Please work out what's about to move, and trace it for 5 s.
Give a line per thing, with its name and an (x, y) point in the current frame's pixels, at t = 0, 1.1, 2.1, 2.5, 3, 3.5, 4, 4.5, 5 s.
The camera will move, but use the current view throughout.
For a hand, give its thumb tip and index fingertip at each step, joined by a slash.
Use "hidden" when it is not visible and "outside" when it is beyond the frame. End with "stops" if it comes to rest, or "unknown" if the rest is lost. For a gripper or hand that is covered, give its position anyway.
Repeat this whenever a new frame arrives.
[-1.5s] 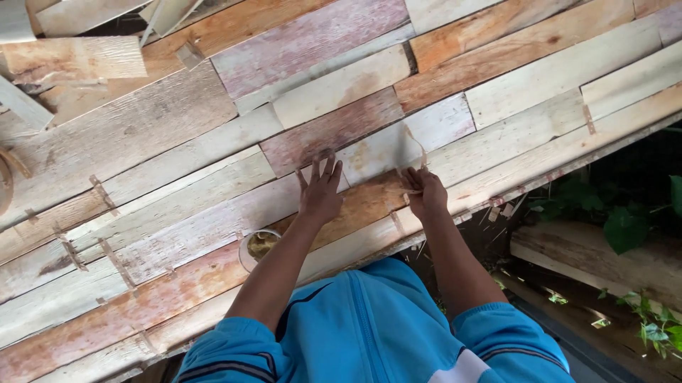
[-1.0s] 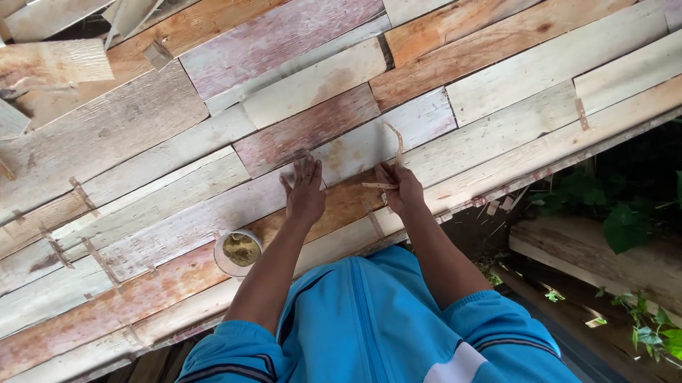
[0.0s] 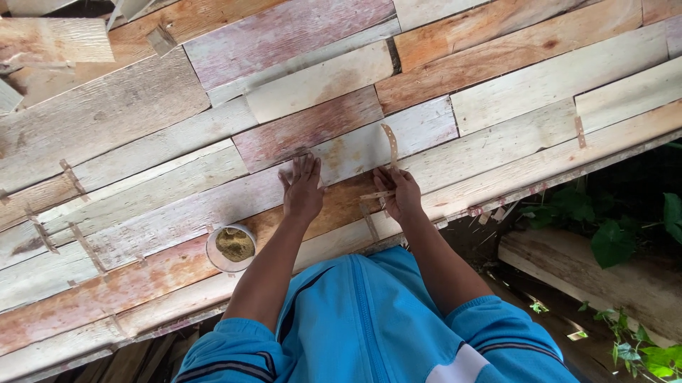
perforated brown paper tape strip: (393, 157) (374, 161) (301, 175) (308, 157) (308, 153) (306, 151) (307, 152) (280, 165) (207, 216)
left hand: (325, 188)/(318, 159) (319, 182)/(314, 167) (225, 176)/(212, 147) (234, 168)/(223, 140) (245, 172)/(225, 138) (245, 172)/(226, 138) (247, 172)/(227, 136) (238, 169)/(236, 165) (190, 201)/(199, 194)
right hand: (396, 167)/(394, 170) (379, 167)/(377, 169) (300, 179)/(305, 183) (307, 156)/(310, 162) (309, 154)/(311, 157) (308, 153)/(309, 157) (308, 154)/(309, 158) (282, 173)/(283, 171) (226, 238)/(233, 233)

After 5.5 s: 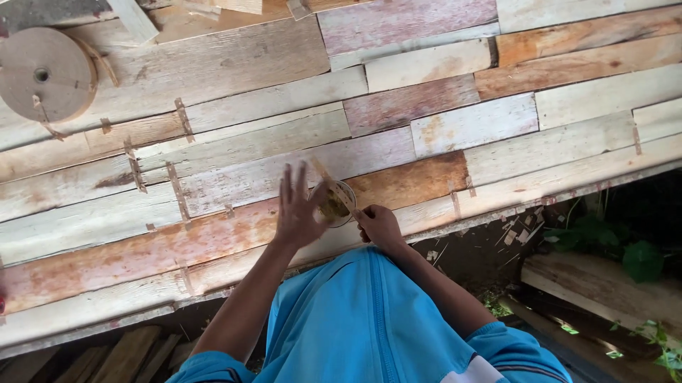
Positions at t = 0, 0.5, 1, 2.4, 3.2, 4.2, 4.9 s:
perforated brown paper tape strip: (336, 188) (338, 188) (391, 223) (353, 134) (350, 132) (360, 142) (363, 159)
left hand: (337, 218)/(331, 179) (346, 234)/(349, 196) (353, 231)/(350, 194) (339, 95)/(339, 93) (336, 96)/(334, 95) (373, 97)/(361, 71) (377, 118)/(373, 89)
right hand: (355, 211)/(358, 218) (356, 209)/(358, 217) (386, 195)/(387, 208) (363, 161)/(361, 173) (360, 157)/(359, 168) (362, 157)/(363, 170) (369, 159)/(368, 167)

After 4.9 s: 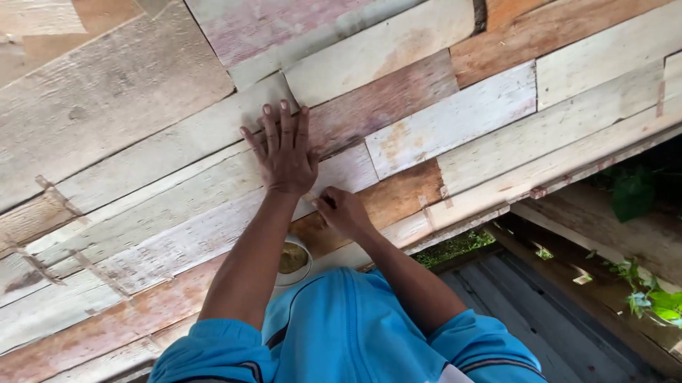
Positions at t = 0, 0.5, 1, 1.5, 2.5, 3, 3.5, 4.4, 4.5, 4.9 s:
perforated brown paper tape strip: (311, 198) (330, 201) (306, 204) (271, 243) (272, 271) (275, 270) (283, 284) (270, 299) (268, 296) (275, 281)
short brown paper tape piece: hidden hidden (285, 156) (277, 145) stops
left hand: (319, 146)/(305, 108) (300, 153)/(278, 110) (297, 186)/(274, 137) (255, 236)/(255, 222) (240, 274)/(240, 273) (242, 268)/(238, 268) (294, 301)/(285, 294) (301, 319)/(273, 285) (278, 315)/(260, 283) (256, 278)/(255, 277)
right hand: (318, 200)/(320, 204) (331, 208)/(333, 216) (309, 213)/(314, 215) (279, 251)/(282, 247) (296, 275)/(299, 265) (297, 273)/(302, 268) (305, 282)/(308, 278) (307, 296)/(309, 297) (300, 288)/(303, 293) (292, 282)/(300, 276)

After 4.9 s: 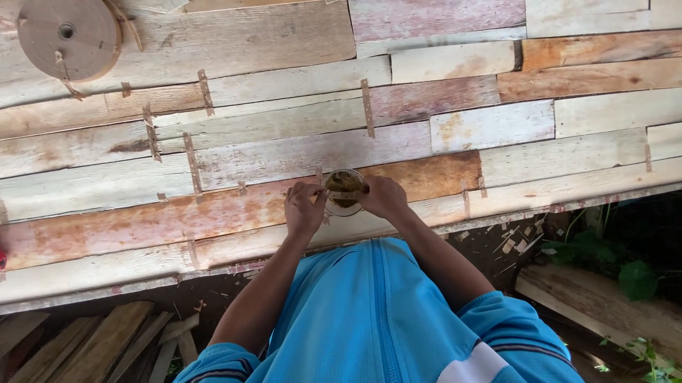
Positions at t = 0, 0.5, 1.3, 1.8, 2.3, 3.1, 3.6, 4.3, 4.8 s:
perforated brown paper tape strip: (341, 195) (338, 195) (360, 182) (442, 153) (463, 139) (435, 132) stops
left hand: (324, 191)/(324, 190) (323, 197)/(317, 192) (346, 164)/(341, 151) (444, 129)/(440, 113) (461, 112)/(475, 102) (432, 107)/(440, 99) (434, 106)/(440, 99) (435, 106)/(444, 98) (423, 104)/(430, 93)
right hand: (359, 193)/(364, 194) (355, 192)/(361, 184) (389, 176)/(385, 160) (453, 163)/(448, 162) (470, 157)/(465, 159) (440, 151)/(441, 151) (443, 147)/(444, 151) (436, 149)/(444, 152) (438, 147)/(447, 149)

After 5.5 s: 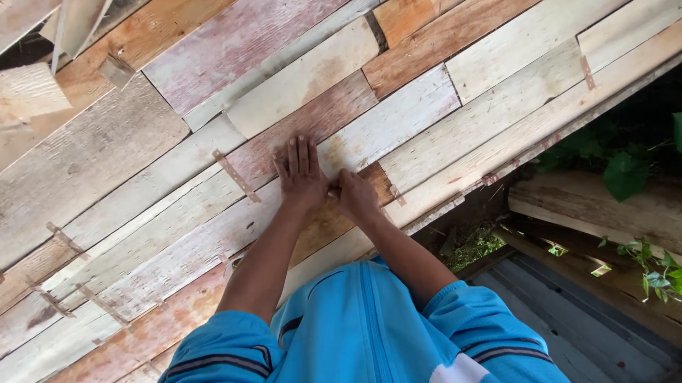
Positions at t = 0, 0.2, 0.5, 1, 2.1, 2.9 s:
small white cup with sponge: (235, 263) (235, 263) (235, 263) (235, 263) (235, 263) (235, 309)
left hand: (323, 176)/(312, 141) (329, 182)/(311, 141) (329, 186)/(311, 142) (336, 189)/(311, 141) (238, 274)/(215, 255) (233, 328)/(225, 310)
right hand: (332, 191)/(342, 184) (335, 197)/(344, 186) (332, 198)/(342, 189) (329, 199)/(341, 191) (340, 228)/(341, 198) (259, 299)/(252, 280)

